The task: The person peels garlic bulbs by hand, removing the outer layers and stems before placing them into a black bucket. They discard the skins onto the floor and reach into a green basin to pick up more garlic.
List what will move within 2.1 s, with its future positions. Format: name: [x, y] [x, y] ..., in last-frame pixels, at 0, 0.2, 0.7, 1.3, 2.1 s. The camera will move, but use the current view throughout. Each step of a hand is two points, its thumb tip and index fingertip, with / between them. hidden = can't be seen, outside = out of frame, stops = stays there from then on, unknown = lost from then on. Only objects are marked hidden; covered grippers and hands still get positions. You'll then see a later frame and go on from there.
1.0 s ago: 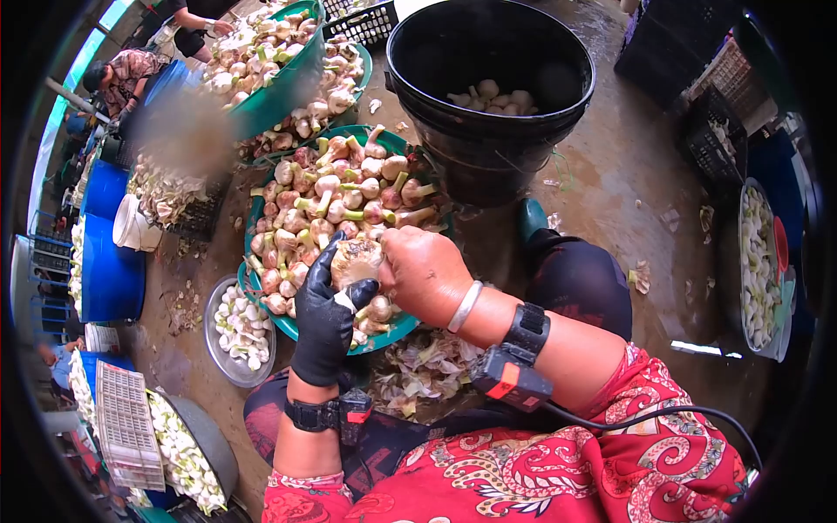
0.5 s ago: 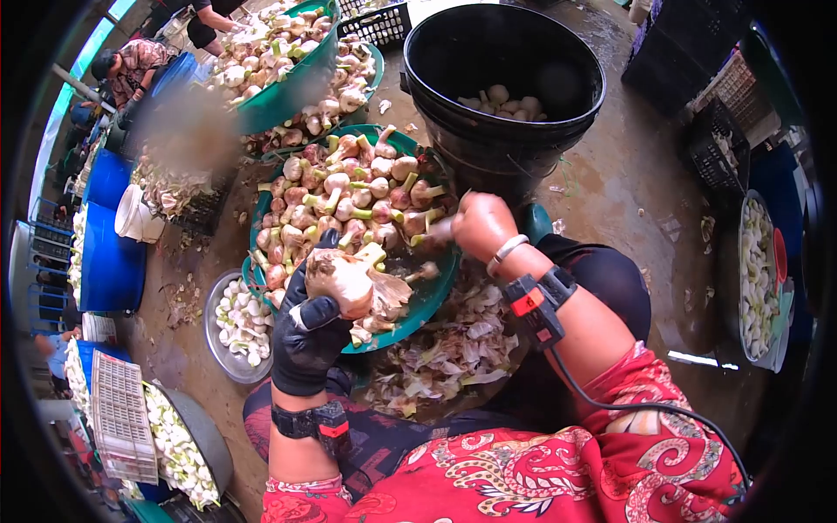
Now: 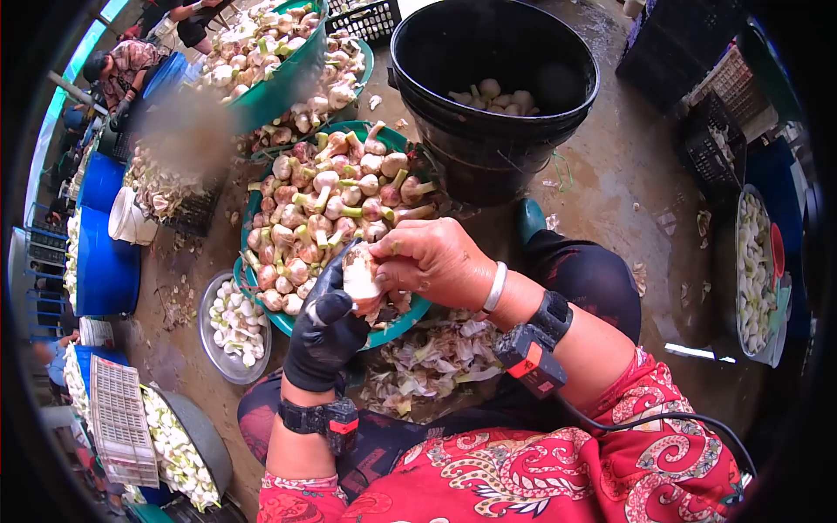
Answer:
garlic bulb: [361, 276] [366, 275] [374, 301] [377, 283] [363, 252]
left hand: [370, 295]/[366, 247] [359, 289]/[376, 253] [393, 337]/[370, 252] [415, 308]/[391, 248] [366, 278]/[343, 234]
right hand: [383, 273]/[375, 250] [388, 278]/[383, 260] [400, 269]/[391, 262] [387, 257]/[396, 248] [382, 243]/[387, 230]

